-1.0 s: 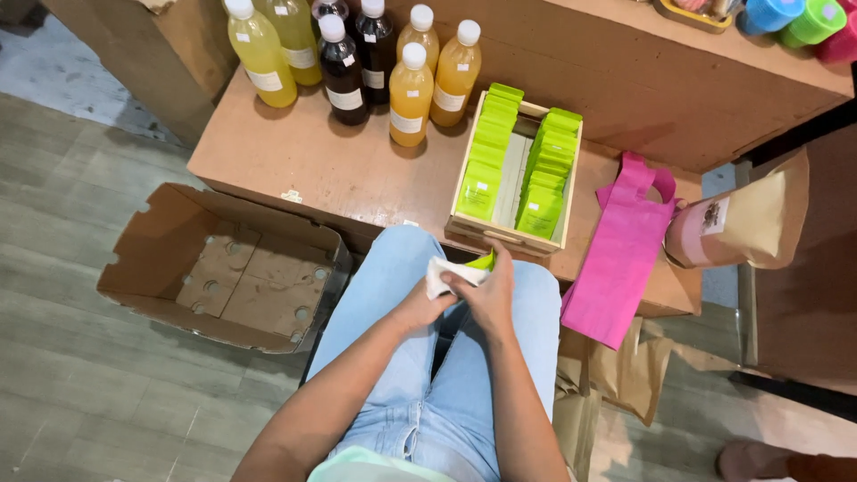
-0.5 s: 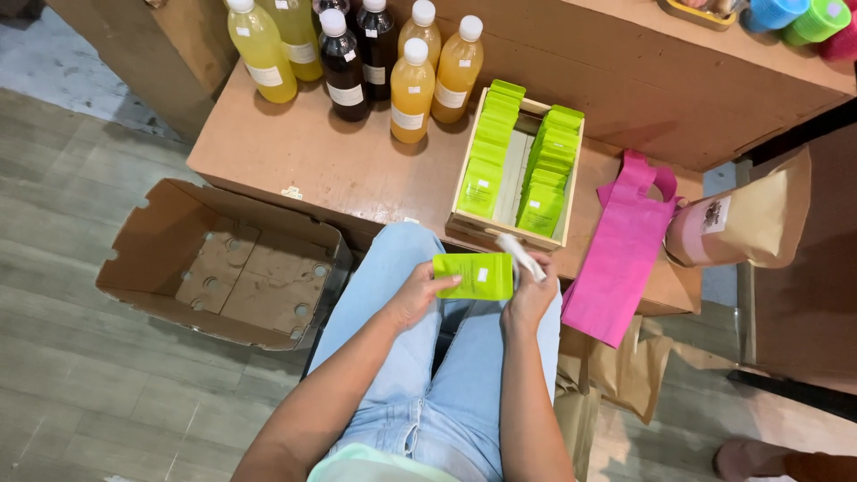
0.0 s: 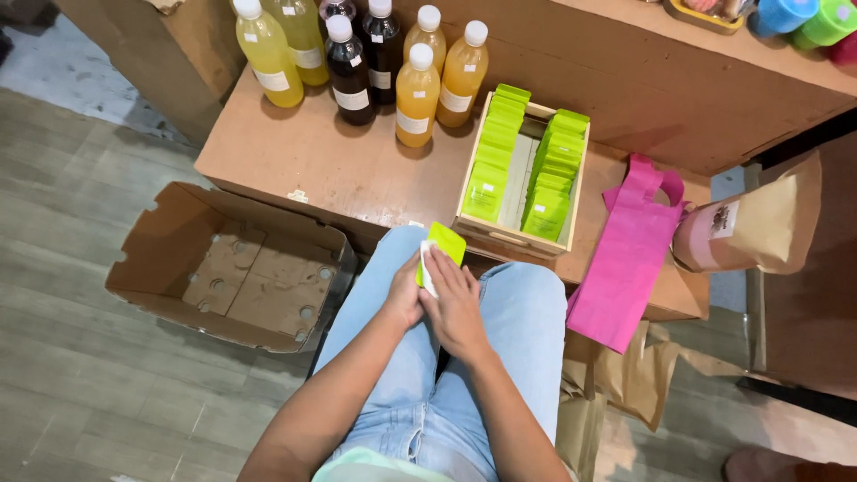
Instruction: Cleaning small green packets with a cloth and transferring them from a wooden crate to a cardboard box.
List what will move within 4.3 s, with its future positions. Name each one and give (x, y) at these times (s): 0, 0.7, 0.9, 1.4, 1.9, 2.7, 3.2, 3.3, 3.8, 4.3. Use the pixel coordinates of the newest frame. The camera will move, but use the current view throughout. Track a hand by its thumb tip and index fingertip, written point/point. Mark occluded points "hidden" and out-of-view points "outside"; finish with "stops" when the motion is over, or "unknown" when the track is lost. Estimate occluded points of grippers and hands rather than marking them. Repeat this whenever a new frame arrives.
small green packet: (442, 254) (462, 256) (473, 258) (517, 200) (548, 221) stops
white cloth: (428, 265) (493, 280) (507, 277) (553, 281) (556, 279) (545, 274) (550, 269) (548, 267) (532, 252) (420, 240)
left hand: (431, 253)/(439, 243) (459, 268)/(444, 235) (468, 269)/(460, 260) (506, 213)/(499, 203) (540, 228)/(524, 197) (574, 168)/(568, 126) (590, 153)/(587, 119) (593, 161)/(582, 134) (534, 254)/(530, 235) (434, 234)/(434, 217)
right hand: (422, 292)/(424, 255) (470, 268)/(479, 250) (491, 265)/(500, 269) (567, 267)/(559, 261) (567, 266)/(559, 259) (559, 260)/(549, 255) (559, 258)/(548, 254) (559, 255)/(547, 252) (532, 252)/(550, 234) (631, 342)/(648, 349)

